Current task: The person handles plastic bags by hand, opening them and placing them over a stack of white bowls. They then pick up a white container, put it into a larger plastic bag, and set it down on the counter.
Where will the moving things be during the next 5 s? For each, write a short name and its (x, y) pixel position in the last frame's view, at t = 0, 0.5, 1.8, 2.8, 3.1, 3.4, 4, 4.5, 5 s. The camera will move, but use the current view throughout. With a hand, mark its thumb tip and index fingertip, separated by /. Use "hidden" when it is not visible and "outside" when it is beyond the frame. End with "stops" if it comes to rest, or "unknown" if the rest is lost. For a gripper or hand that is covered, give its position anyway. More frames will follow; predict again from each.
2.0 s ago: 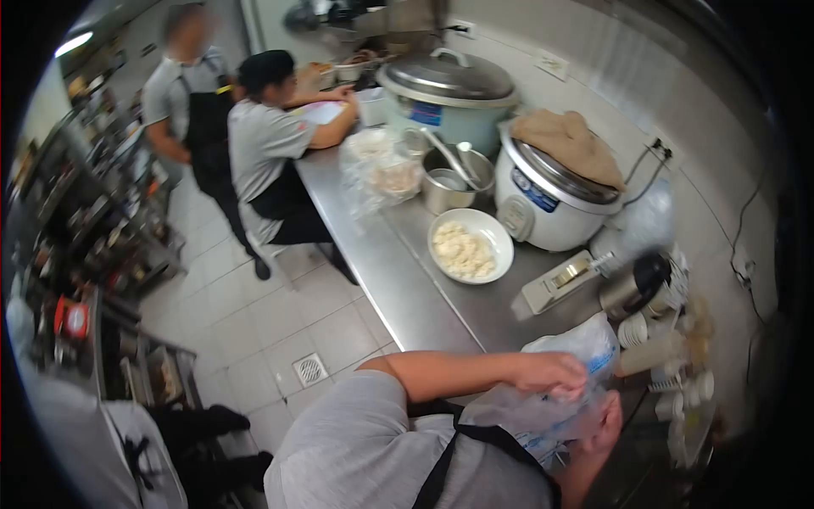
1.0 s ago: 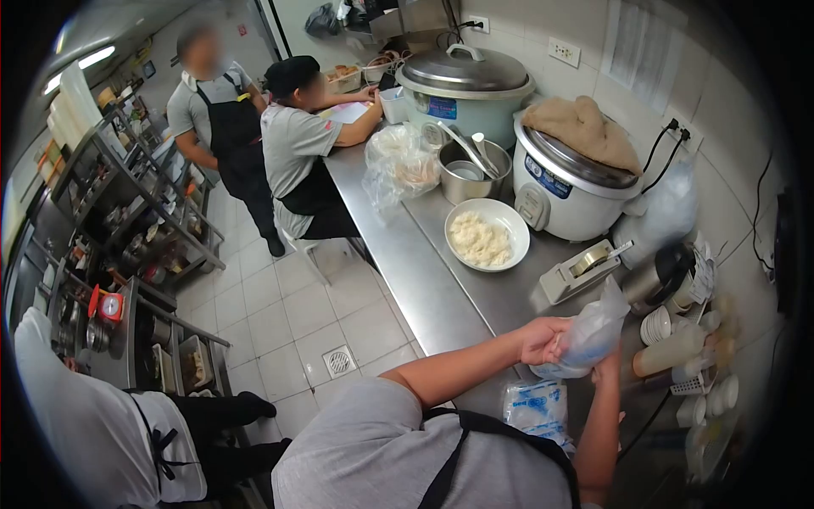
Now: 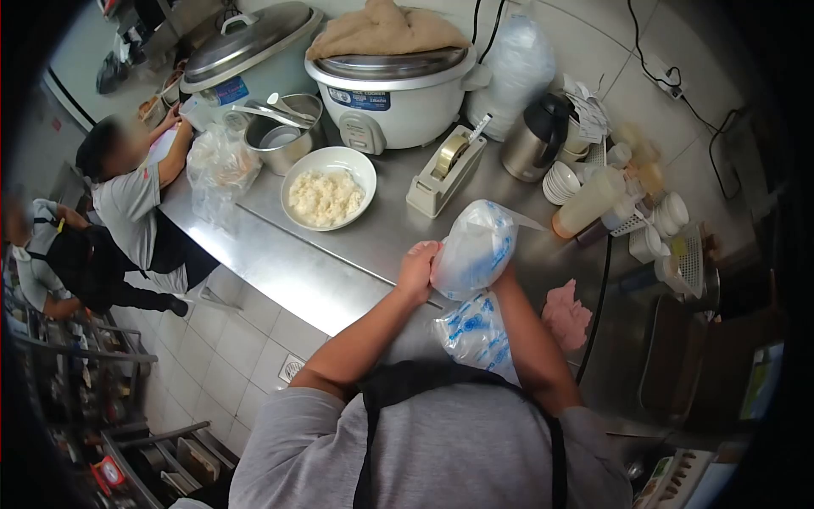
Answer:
plastic-wrapped stack of white bowls: (472, 255) (464, 234) stops
blue-printed pack of plastic bags: (476, 336) (476, 336) (459, 337) (437, 321) (432, 320) (433, 320) (431, 328) (444, 333) (490, 310)
clear plastic bag: (478, 242) (472, 217) stops
left hand: (436, 247)/(445, 245) (417, 240)/(419, 233) (468, 345)/(476, 341) (455, 355)/(452, 351) (454, 355)/(447, 350) (452, 358)/(447, 354) (452, 373)/(452, 364) (454, 378)/(449, 375) (305, 276)/(319, 280)
right hand: (475, 247)/(477, 237) (558, 319)/(564, 306) (721, 371)/(747, 361) (460, 360)/(463, 342) (448, 362)/(456, 334) (452, 360)/(456, 345) (444, 361)/(460, 346) (477, 350)/(483, 339) (533, 308)/(538, 291)

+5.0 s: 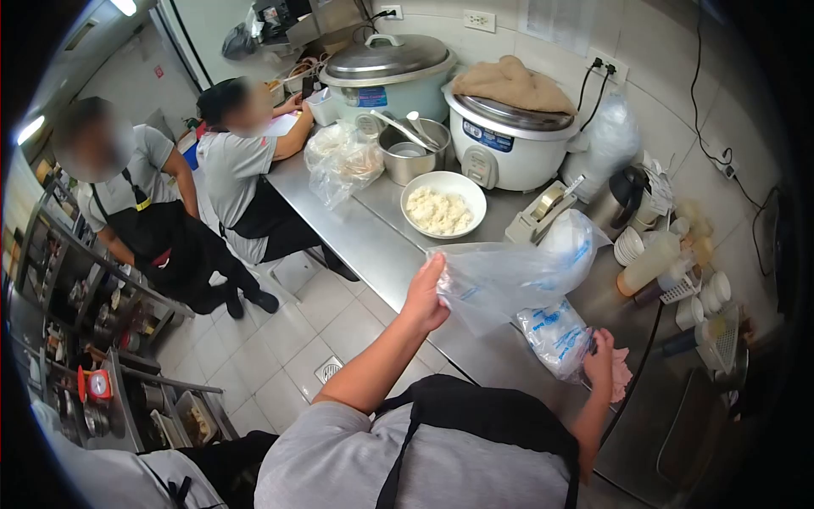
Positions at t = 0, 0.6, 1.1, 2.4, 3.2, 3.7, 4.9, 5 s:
blue-printed pack of plastic bags: (557, 336) (591, 336) stops
clear plastic bag: (499, 282) (476, 275) (466, 311) (485, 284) (485, 294) (488, 318) (505, 334) (504, 333)
left hand: (439, 252)/(449, 258) (436, 252)/(456, 252) (422, 259)/(440, 263) (472, 303)/(497, 306) (493, 335)/(488, 320) (508, 331)/(507, 337) (510, 310)/(513, 313) (507, 311)/(510, 312)
right hand: (591, 343)/(598, 329) (615, 348)/(631, 339) (505, 322)/(500, 320) (541, 322)/(525, 308) (506, 336)/(515, 340) (527, 339)/(526, 343) (531, 347)/(546, 330) (524, 341)/(534, 328)

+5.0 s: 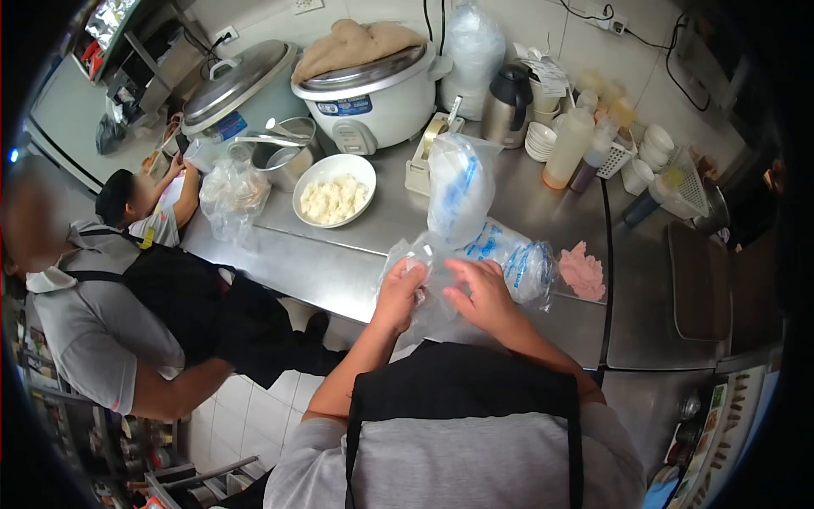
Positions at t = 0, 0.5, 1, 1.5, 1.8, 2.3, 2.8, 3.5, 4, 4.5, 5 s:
clear plastic bag: (430, 290) (405, 307) (417, 317) (431, 307) (411, 322) (423, 102) (446, 124) (462, 169) (461, 176) (464, 166) (464, 166)
clear plastic bag: hidden (353, 194) (365, 204) (374, 212) (386, 213) (414, 215) (432, 217) (430, 244) (429, 252) (414, 265) (436, 298)
left hand: (420, 267)/(426, 266) (346, 231)/(361, 225) (443, 305)/(438, 284) (389, 219)/(367, 231) (430, 241)/(427, 246) (380, 139)/(416, 131) (422, 184)/(431, 191) (432, 204)/(445, 204) (412, 214)/(418, 214) (368, 229)/(399, 214) (439, 252)/(445, 239)
right hand: (452, 289)/(455, 272) (462, 271)/(461, 270) (474, 285)/(470, 286) (498, 262)/(492, 265) (492, 228)/(480, 240) (469, 117)/(457, 120) (472, 170)/(465, 176) (471, 190)/(466, 188) (486, 207)/(486, 204) (575, 275)/(586, 259) (446, 296)/(442, 290)

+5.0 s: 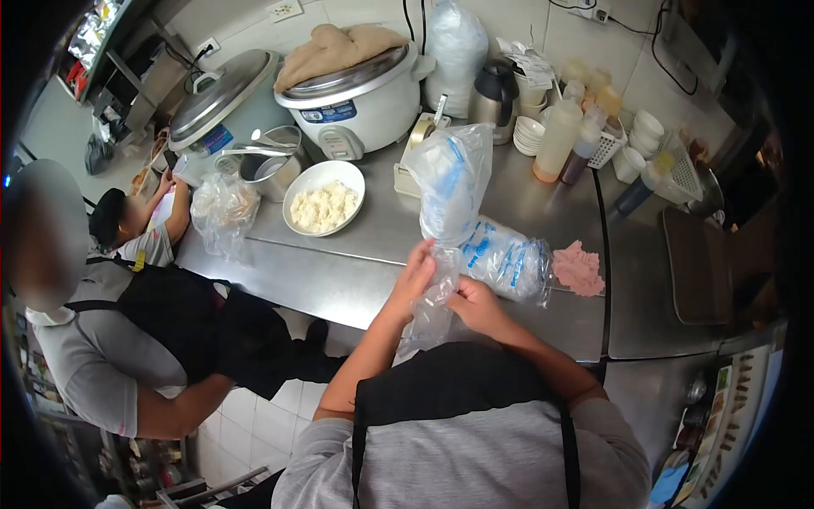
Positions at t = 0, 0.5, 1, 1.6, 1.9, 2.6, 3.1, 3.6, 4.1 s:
clear plastic bag: (432, 303) (441, 290) (432, 293) (372, 238) (364, 246) (410, 241) (421, 244) (404, 271) (435, 306)
left hand: (432, 256)/(437, 242) (433, 261)/(428, 260) (425, 260)/(402, 230) (407, 250)/(416, 255) (394, 251)/(402, 248) (453, 269)/(444, 272) (413, 251)/(414, 263) (403, 248)/(404, 251) (444, 294)/(434, 286)
right hand: (442, 300)/(437, 294) (473, 261)/(460, 267) (462, 271)/(469, 279) (493, 244)/(482, 208) (431, 293)/(436, 255) (443, 273)/(461, 275) (470, 247)/(475, 249) (450, 278)/(445, 266) (486, 254)/(484, 256)

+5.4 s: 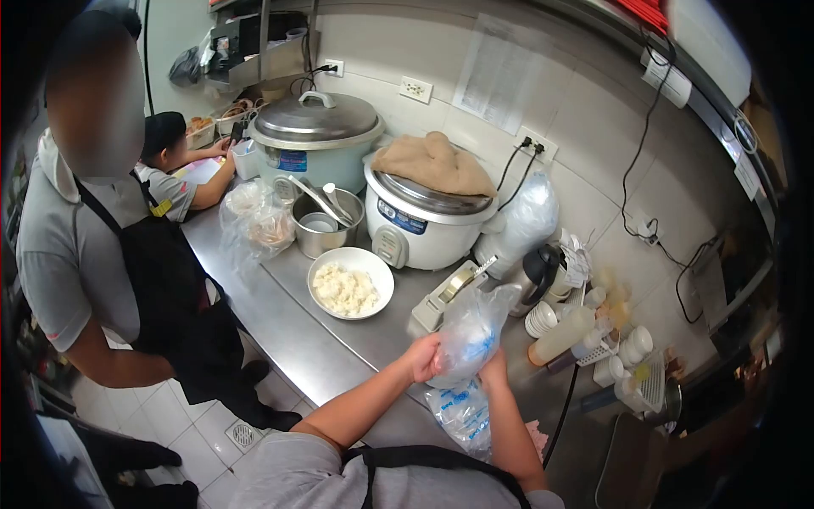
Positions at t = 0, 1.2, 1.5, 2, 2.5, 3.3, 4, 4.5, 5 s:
plastic-wrapped stack of white bowls: (466, 341) (450, 353) (446, 359) (443, 371) (441, 377) (436, 404) (439, 356) (446, 338) (446, 338)
clear plastic bag: (476, 327) (457, 346) (452, 352) (450, 365) (447, 370) (442, 398) (446, 347) (453, 327) (453, 327)
left hand: (449, 333)/(460, 340) (422, 344)/(429, 354) (423, 342)/(430, 355) (431, 342)/(440, 356) (414, 349)/(423, 362) (419, 367)/(421, 379) (409, 330)/(410, 335) (341, 265)/(328, 252) (425, 434)/(428, 395)
right hand: (475, 342)/(476, 335) (454, 355)/(449, 351) (450, 356)/(443, 353) (447, 350)/(440, 349) (443, 351)/(435, 350) (441, 378)/(432, 378) (524, 432)/(533, 426) (494, 448)/(497, 450) (455, 432)/(471, 407)

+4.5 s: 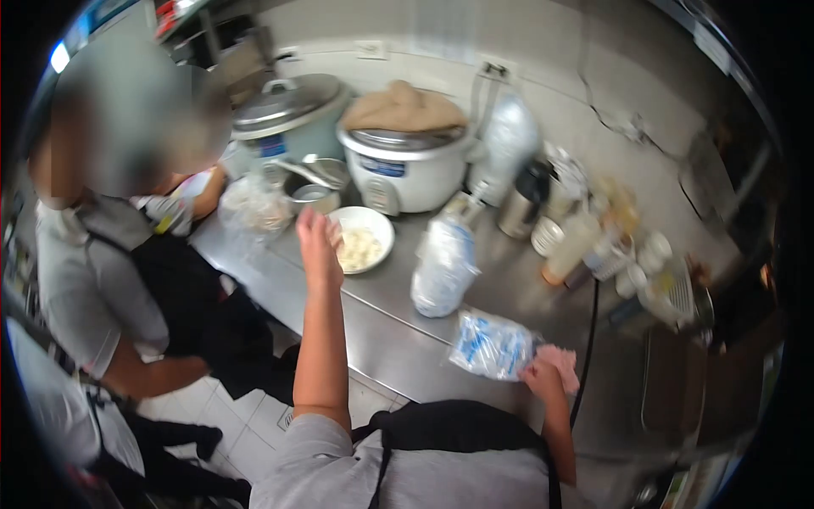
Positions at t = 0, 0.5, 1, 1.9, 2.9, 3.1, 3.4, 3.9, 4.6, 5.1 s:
blue-printed pack of plastic bags: (492, 346) (468, 344) (497, 339) stops
clear plastic bag: hidden hidden (512, 364) (499, 374) (447, 354) (434, 362) (398, 371) (392, 330) (406, 268) (423, 215)
left hand: (320, 215)/(311, 209) (448, 369)/(442, 329) (473, 363)/(469, 325) (500, 366)/(506, 352) (433, 352)/(447, 346) (414, 345)/(435, 341) (445, 340)/(453, 328) (429, 321)/(437, 314) (440, 210)/(467, 220) (429, 198)/(454, 199)
right hand: (522, 375)/(526, 377) (482, 365)/(492, 336) (527, 365)/(527, 366) (536, 347)/(534, 346) (485, 338)/(483, 333) (480, 332)/(477, 337) (455, 340)/(447, 345) (475, 323)/(466, 328) (492, 259)/(485, 266) (473, 222)/(468, 228)

